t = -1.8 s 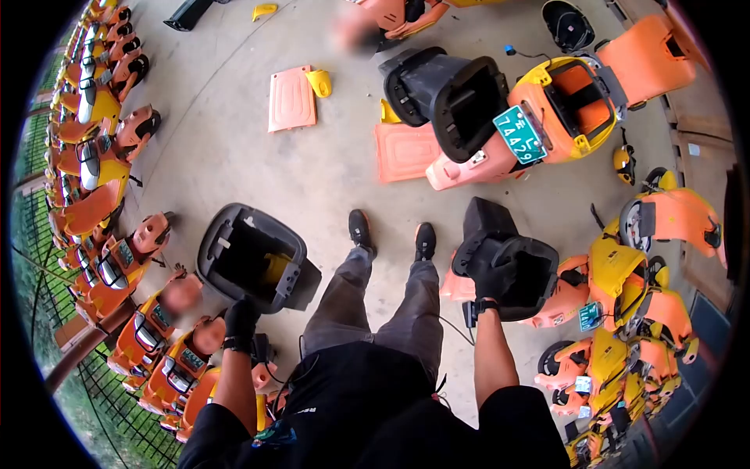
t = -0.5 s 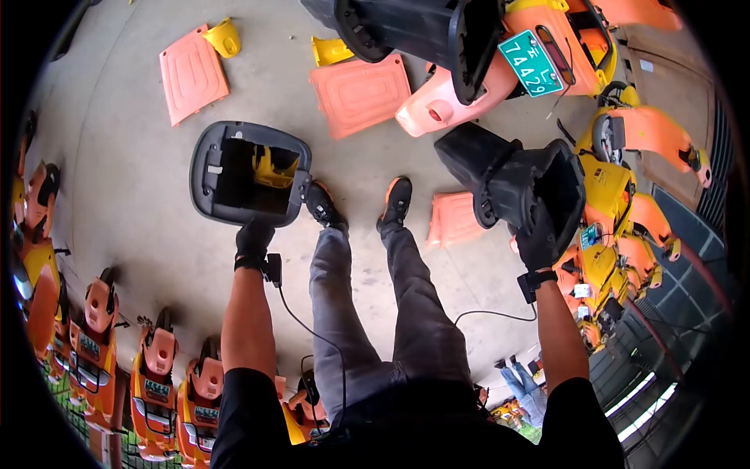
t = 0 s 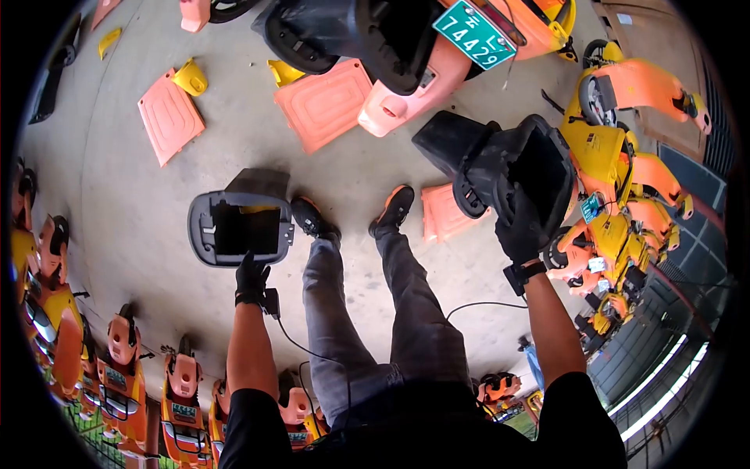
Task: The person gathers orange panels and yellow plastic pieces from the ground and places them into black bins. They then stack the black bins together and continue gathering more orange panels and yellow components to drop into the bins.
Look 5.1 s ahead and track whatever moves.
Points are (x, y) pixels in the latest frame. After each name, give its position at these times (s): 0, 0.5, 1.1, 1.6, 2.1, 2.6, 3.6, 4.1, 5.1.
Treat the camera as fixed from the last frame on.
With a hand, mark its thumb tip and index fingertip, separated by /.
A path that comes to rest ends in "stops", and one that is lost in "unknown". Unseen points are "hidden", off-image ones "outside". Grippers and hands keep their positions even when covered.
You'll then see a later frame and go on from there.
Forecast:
black plastic bin: (525, 176) (543, 187) (553, 172) (543, 167) (535, 178) (530, 183) (526, 175) (515, 176) (534, 186)
black plastic bin: (455, 152) (455, 152) (456, 148) (447, 157) (450, 156) (447, 154) (450, 150) (454, 139) (477, 144)
left hand: (248, 251)/(252, 248) (420, 210)/(410, 196) (450, 164)/(442, 170) (432, 170)/(425, 176) (437, 177)/(430, 182) (439, 179)/(433, 182) (439, 171)/(433, 176) (442, 178)/(437, 184) (461, 170)/(453, 173)
right hand: (505, 213)/(518, 182) (515, 218)/(530, 192) (528, 228)/(543, 199) (534, 238)/(540, 203) (562, 220)/(560, 213) (556, 229)/(557, 221) (557, 210)/(557, 203) (539, 214)/(543, 199) (544, 219)/(548, 218)

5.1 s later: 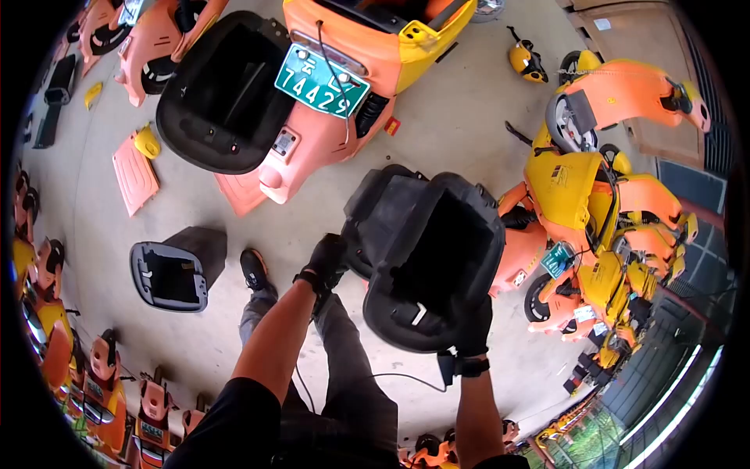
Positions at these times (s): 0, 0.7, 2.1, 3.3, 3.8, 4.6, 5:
black plastic bin: (431, 256) (452, 223) (457, 228) stops
black plastic bin: (373, 205) (404, 183) stops
nested pair of black bins: (225, 94) (225, 94) (115, 108) hidden (686, 387) (686, 263) (700, 226)
left hand: (352, 237)/(349, 240) (198, 177)/(185, 180) (79, 166)/(75, 144) unknown
right hand: (454, 294)/(466, 290) (475, 252)/(474, 249) (467, 307)/(489, 319) (410, 399)/(414, 401) (380, 410)/(380, 412) (585, 338)/(584, 328) (599, 282)/(603, 273)

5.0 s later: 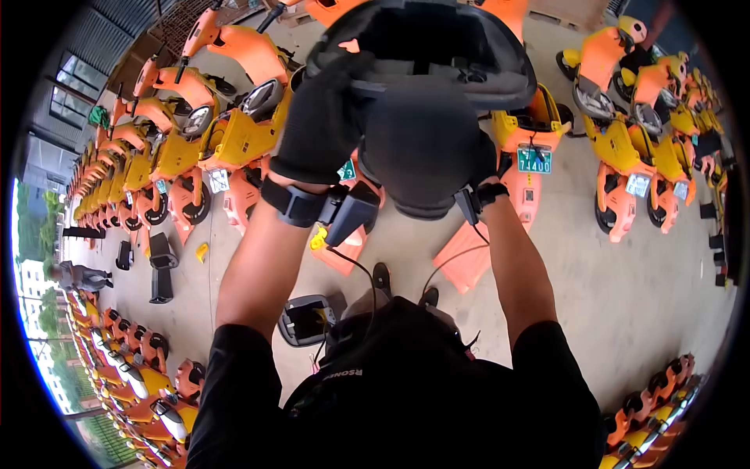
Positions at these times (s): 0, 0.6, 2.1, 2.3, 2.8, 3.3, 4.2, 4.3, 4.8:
nested pair of black bins: (422, 76) (433, 96) (414, 73) (407, 51) (392, 56) (419, 66) (493, 79) (492, 75) (521, 77)
left hand: (379, 97)/(368, 59) (381, 117)/(378, 78) (361, 82)/(364, 54) (365, 59)/(368, 30) (351, 71)/(350, 42) (373, 85)/(377, 57) (330, 148)/(338, 149) (314, 175)/(319, 175) (303, 215)/(300, 215)
right hand: (463, 138)/(466, 133) (473, 151)/(468, 148) (454, 132)/(456, 124) (448, 103)/(448, 100) (439, 109)/(439, 97) (466, 120)/(474, 111) (509, 114)/(513, 108) (505, 115)/(510, 111) (518, 113)/(520, 110)

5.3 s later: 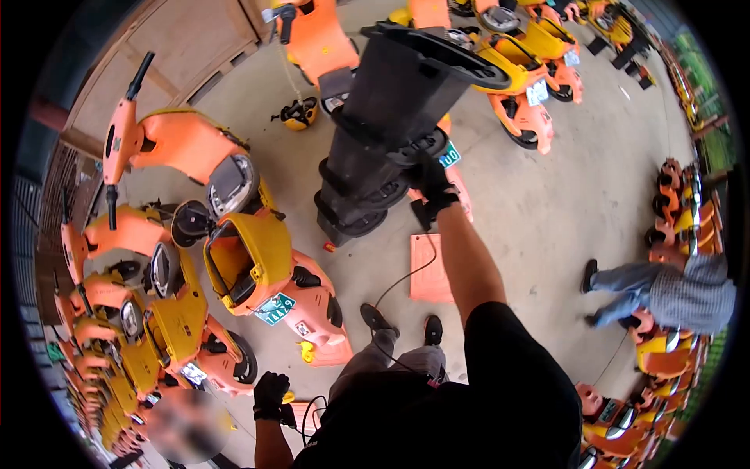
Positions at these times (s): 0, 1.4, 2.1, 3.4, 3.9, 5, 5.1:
nested pair of black bins: (398, 100) hidden hidden (342, 194) hidden hidden hidden
orange panel: (430, 267) (430, 267) (438, 283) (390, 449) (441, 421) (439, 412) (437, 413)
yellow plastic piece: (307, 351) (307, 351) (307, 351) (307, 351) (304, 353) (329, 427) (354, 430)
left hand: (285, 383)/(283, 383) (408, 327)/(413, 330) (422, 297)/(421, 297) (406, 463)/(404, 465) (449, 433)/(453, 436) (446, 421)/(453, 420) (444, 422)/(451, 420)
right hand: (417, 147)/(404, 148) (472, 268)/(478, 265) (447, 253)/(454, 249) (335, 357)/(336, 355) (315, 353)/(307, 345) (315, 424)/(319, 422) (329, 431)/(333, 429)

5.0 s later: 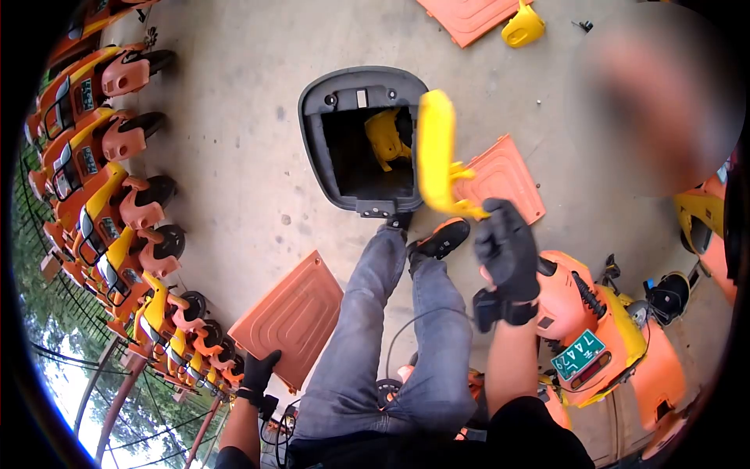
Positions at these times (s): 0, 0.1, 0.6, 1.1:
orange panel: (500, 182) (500, 182) (496, 186) (516, 179)
yellow plastic piece: (441, 158) (374, 185) (387, 143) (387, 143)
right hand: (498, 210)/(486, 206) (448, 211)/(433, 202) (478, 163)/(475, 150) (547, 182)/(548, 176)

